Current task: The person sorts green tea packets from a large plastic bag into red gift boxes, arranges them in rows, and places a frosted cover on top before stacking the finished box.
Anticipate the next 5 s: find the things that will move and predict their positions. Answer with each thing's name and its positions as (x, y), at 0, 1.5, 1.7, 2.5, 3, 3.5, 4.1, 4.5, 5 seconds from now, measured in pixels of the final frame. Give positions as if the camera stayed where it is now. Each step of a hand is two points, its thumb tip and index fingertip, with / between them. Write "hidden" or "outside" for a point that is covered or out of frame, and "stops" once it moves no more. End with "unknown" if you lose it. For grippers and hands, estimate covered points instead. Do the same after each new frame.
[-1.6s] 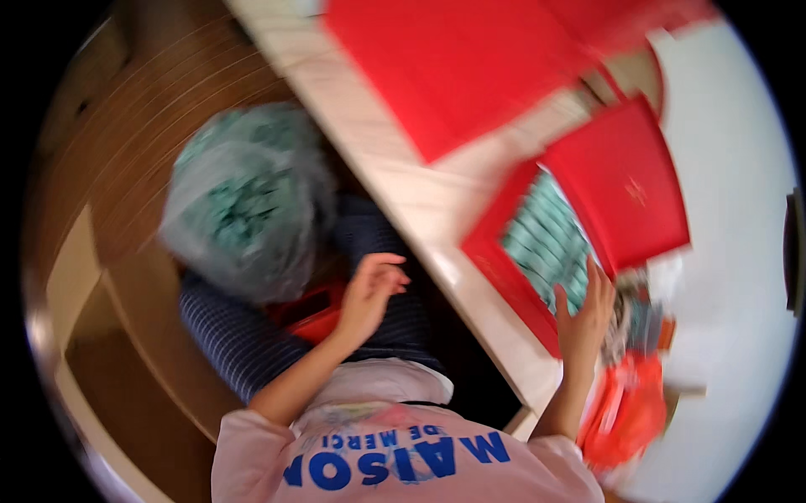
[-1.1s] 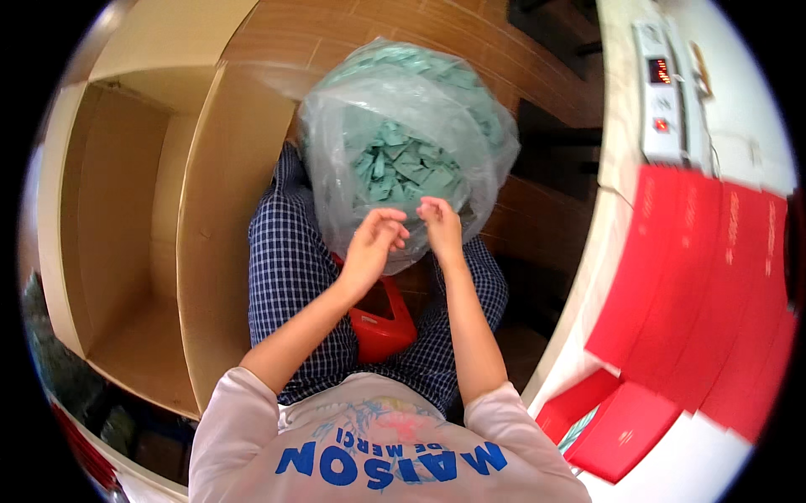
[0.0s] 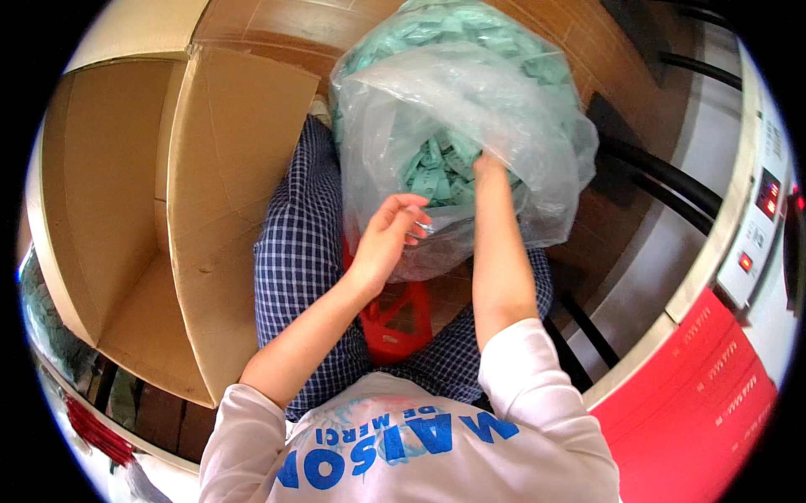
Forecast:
bunch of green tea packets: hidden (401, 274) (409, 281) (392, 263) (410, 383) (383, 436) (376, 443) (409, 444) (400, 419)
left hand: (414, 209)/(424, 204) (418, 254)/(391, 233) (431, 266)/(403, 242) (408, 246)/(393, 230) (400, 429)/(413, 329) (398, 461)/(417, 403) (377, 421)/(391, 392) (419, 431)/(433, 410) (424, 411)/(402, 358)
right hand: (498, 118)/(500, 115) (428, 175)/(443, 169) (422, 154)/(437, 146) (477, 218)/(468, 203) (438, 374)/(416, 357) (397, 444)/(430, 434) (457, 487)/(459, 469) (407, 443)/(434, 442) (399, 448)/(407, 450)

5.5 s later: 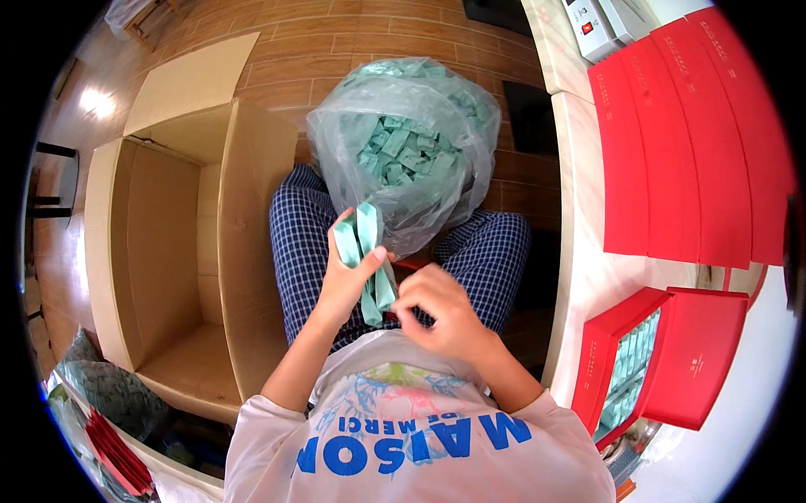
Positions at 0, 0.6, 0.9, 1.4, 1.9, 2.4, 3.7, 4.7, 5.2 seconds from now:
bunch of green tea packets: (368, 262) (394, 297) (420, 275) (478, 272) (591, 332) (638, 367) (636, 411) (602, 454) (602, 431)
left hand: (386, 251)/(360, 216) (410, 296)/(385, 241) (428, 280)/(412, 227) (454, 228)/(501, 239) (603, 319)/(616, 290) (652, 344)/(654, 330) (650, 391)/(627, 400) (594, 410)/(592, 404) (607, 410)/(609, 407)
right hand: (403, 305)/(406, 300) (428, 268)/(427, 248) (424, 290)/(421, 273) (476, 349)/(542, 320) (588, 358)/(574, 362) (620, 394)/(632, 386) (616, 433)/(632, 424) (587, 469)/(597, 468) (590, 451)/(600, 447)

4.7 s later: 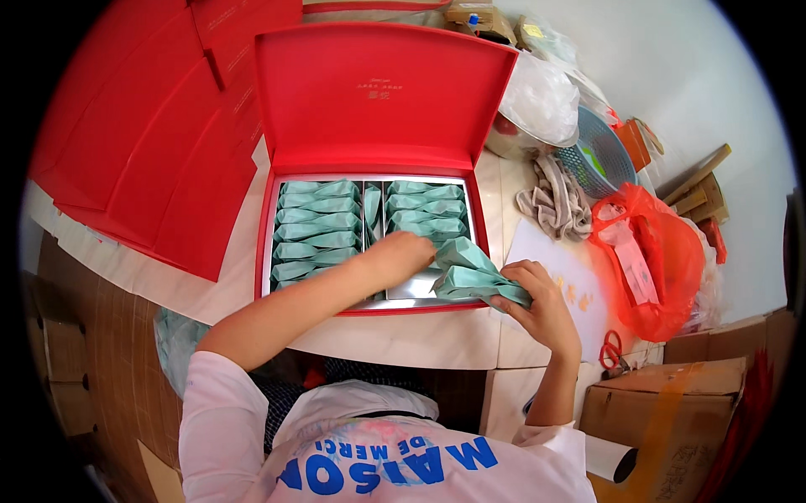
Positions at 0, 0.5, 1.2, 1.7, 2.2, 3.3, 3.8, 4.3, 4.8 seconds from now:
bunch of green tea packets: (476, 274) (440, 271) (439, 263) (428, 271) stops
small bunch of green tea packets: hidden hidden hidden hidden hidden (241, 338) (239, 402) (249, 405) (249, 402)
left hand: (425, 260)/(424, 256) (431, 239)/(429, 235) (433, 274)/(432, 235) (333, 303)/(334, 280) (254, 434)/(237, 434) (244, 445)/(237, 445) (226, 407)/(231, 395) (233, 402)/(237, 391) (227, 402)/(236, 392)
right hand: (495, 300)/(504, 278) (470, 287)/(472, 267) (448, 284)/(451, 240) (443, 244)/(442, 227) (241, 360)/(242, 356) (237, 336)/(237, 330) (239, 403)/(237, 405) (254, 331)/(242, 325) (247, 348)/(239, 348)

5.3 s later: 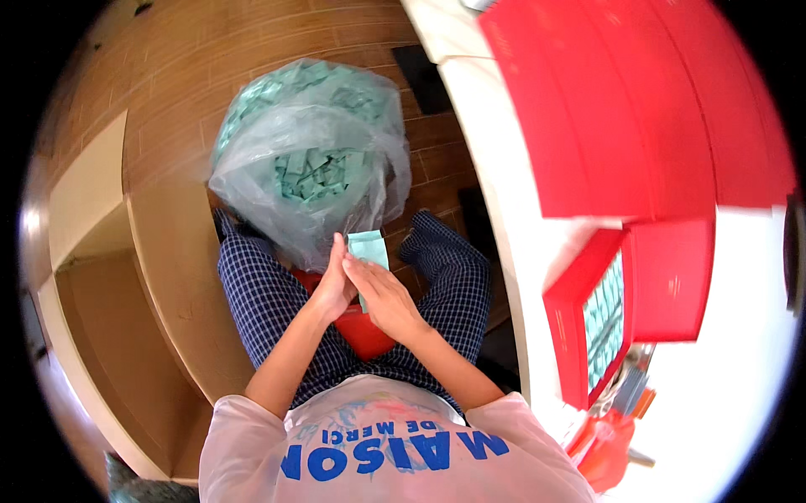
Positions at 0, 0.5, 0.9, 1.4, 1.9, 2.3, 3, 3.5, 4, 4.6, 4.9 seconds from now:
small bunch of green tea packets: (368, 262) (526, 387) (618, 378) (627, 401) (598, 388) (605, 388) (606, 395) stops
left hand: (339, 236)/(370, 246) (509, 313)/(509, 328) (590, 302)/(584, 305) (577, 375)/(598, 359) (575, 338)/(600, 354) (575, 367)/(593, 362) (596, 348)/(601, 344) (594, 344)/(596, 344) (578, 364)/(586, 359) (584, 368)/(585, 361) (576, 380)/(603, 363)
right hand: (364, 293)/(349, 263) (527, 358)/(548, 334) (588, 392)/(614, 365) (608, 407)/(614, 401) (582, 393)/(592, 383) (588, 387)/(601, 376) (587, 375)/(597, 367) (585, 376)/(597, 363) (594, 399)/(609, 387) (589, 399)/(598, 393) (585, 389)/(591, 385)

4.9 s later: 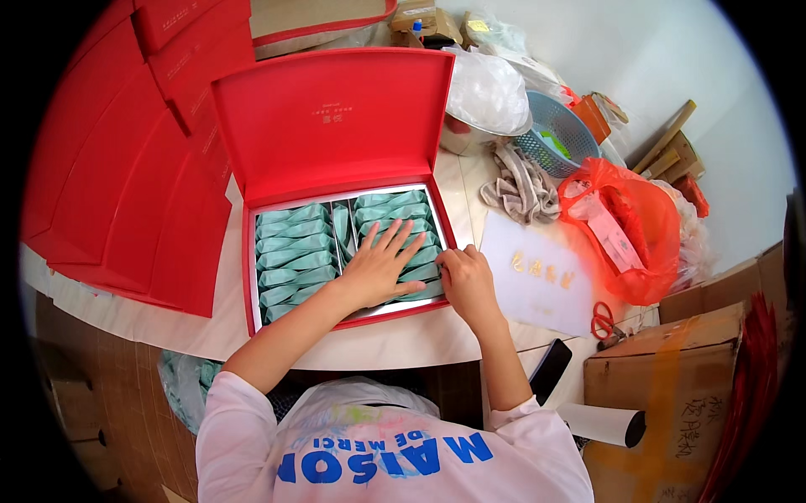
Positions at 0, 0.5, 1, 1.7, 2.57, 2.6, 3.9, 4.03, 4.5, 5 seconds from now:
frosted cover sheet with gold lettering: (539, 270) (539, 270) (539, 270) (539, 270) (537, 275) (536, 276) (332, 258) (340, 255) (335, 253) hidden
left hand: (420, 285)/(421, 233) (420, 287)/(419, 236) (419, 277)/(414, 231) (354, 202)/(355, 198) (302, 244)/(305, 226) (304, 246)/(308, 228) (254, 249)/(233, 210) (264, 246)/(244, 202) (241, 260)/(213, 226) (222, 249)/(221, 229)
right hand: (448, 269)/(443, 263) (437, 235)/(432, 225) (433, 226)/(430, 215) (383, 222)/(387, 194) (474, 290)/(505, 276) (469, 296)/(501, 282) (374, 295)/(382, 265) (396, 289)/(408, 266) (455, 128)/(443, 118) (476, 179)/(461, 185)

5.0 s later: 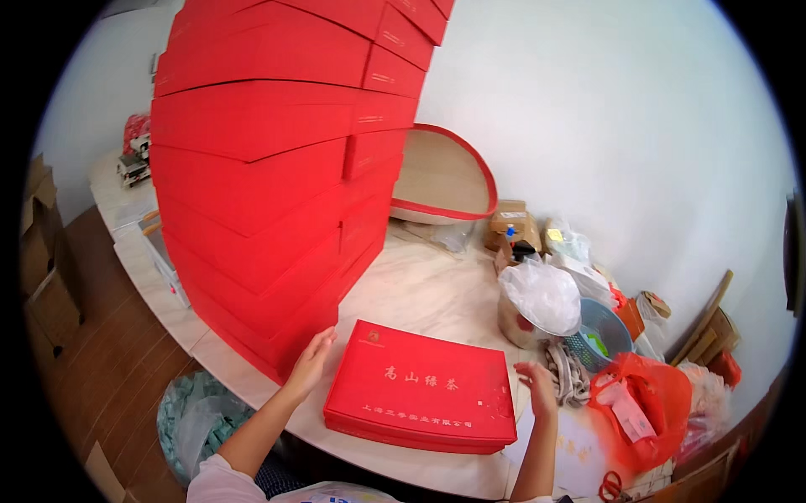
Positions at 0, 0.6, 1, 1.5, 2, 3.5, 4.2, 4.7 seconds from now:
red gift box: (422, 386) (424, 384) (424, 382) (424, 388) (418, 392) outside outside outside
left hand: (334, 343)/(333, 329) (351, 384)/(349, 366) (350, 384)/(347, 365) (350, 395)/(344, 374) (342, 399)/(336, 385) unknown
right hand: (533, 363)/(520, 366) (510, 405)/(498, 403) (511, 405)/(498, 406) (512, 410)/(500, 409) (515, 412)/(502, 410) (676, 91)/(642, 56) outside outside

